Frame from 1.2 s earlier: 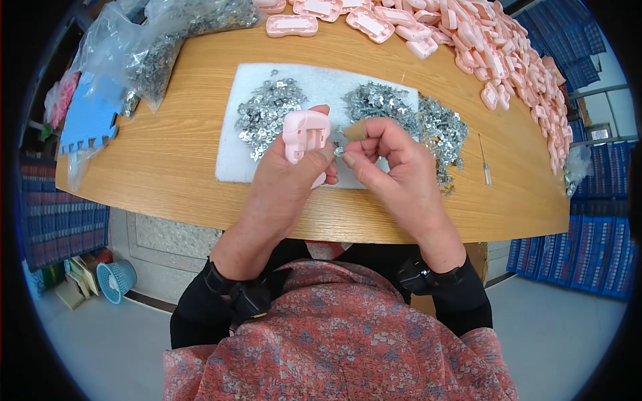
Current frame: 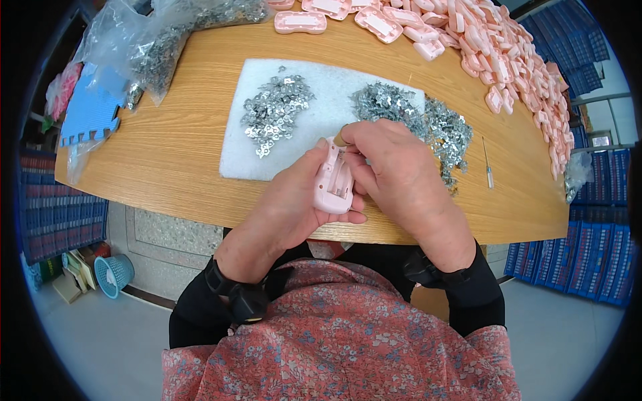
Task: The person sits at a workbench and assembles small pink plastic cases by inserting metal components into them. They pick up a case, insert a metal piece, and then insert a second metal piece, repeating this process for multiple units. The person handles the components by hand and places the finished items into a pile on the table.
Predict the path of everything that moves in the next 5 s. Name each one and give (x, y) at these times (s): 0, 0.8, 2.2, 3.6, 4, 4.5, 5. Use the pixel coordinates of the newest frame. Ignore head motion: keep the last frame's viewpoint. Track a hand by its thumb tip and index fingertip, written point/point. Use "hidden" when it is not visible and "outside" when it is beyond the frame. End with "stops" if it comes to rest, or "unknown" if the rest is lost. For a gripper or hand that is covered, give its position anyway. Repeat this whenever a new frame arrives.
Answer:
pink plastic case: (334, 177) (337, 181) (318, 177) (243, 211) (245, 198) (280, 189) (291, 183)
small metal contact piece: hidden hidden hidden hidden (290, 142) (294, 158) hidden
left hand: (321, 143)/(359, 161) (322, 143)/(362, 158) (322, 147)/(357, 149) (236, 188)/(256, 164) (233, 174)/(265, 149) (255, 153)/(295, 143) (266, 146)/(304, 138)
right hand: (353, 154)/(352, 140) (349, 154)/(355, 145) (367, 166)/(371, 155) (298, 145)/(296, 132) (300, 146)/(296, 134) (300, 167)/(299, 147) (320, 170)/(315, 149)

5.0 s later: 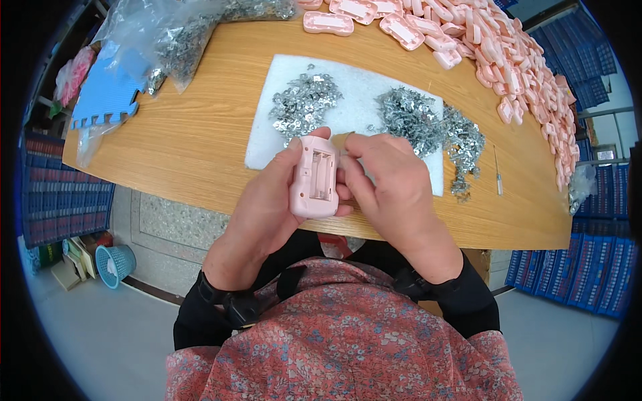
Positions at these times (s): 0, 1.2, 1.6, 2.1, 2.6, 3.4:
pink plastic case: (316, 177) (314, 191) (326, 190) (478, 257) hidden hidden
left hand: (294, 140)/(330, 135) (319, 161)/(347, 172) (331, 163)/(374, 163) (410, 131)/(407, 124) (324, 33)/(331, 11) unknown
right hand: (348, 166)/(346, 144) (348, 177)/(345, 153) (385, 168)/(380, 149) (489, 241)/(482, 238) (496, 268)/(497, 260) unknown

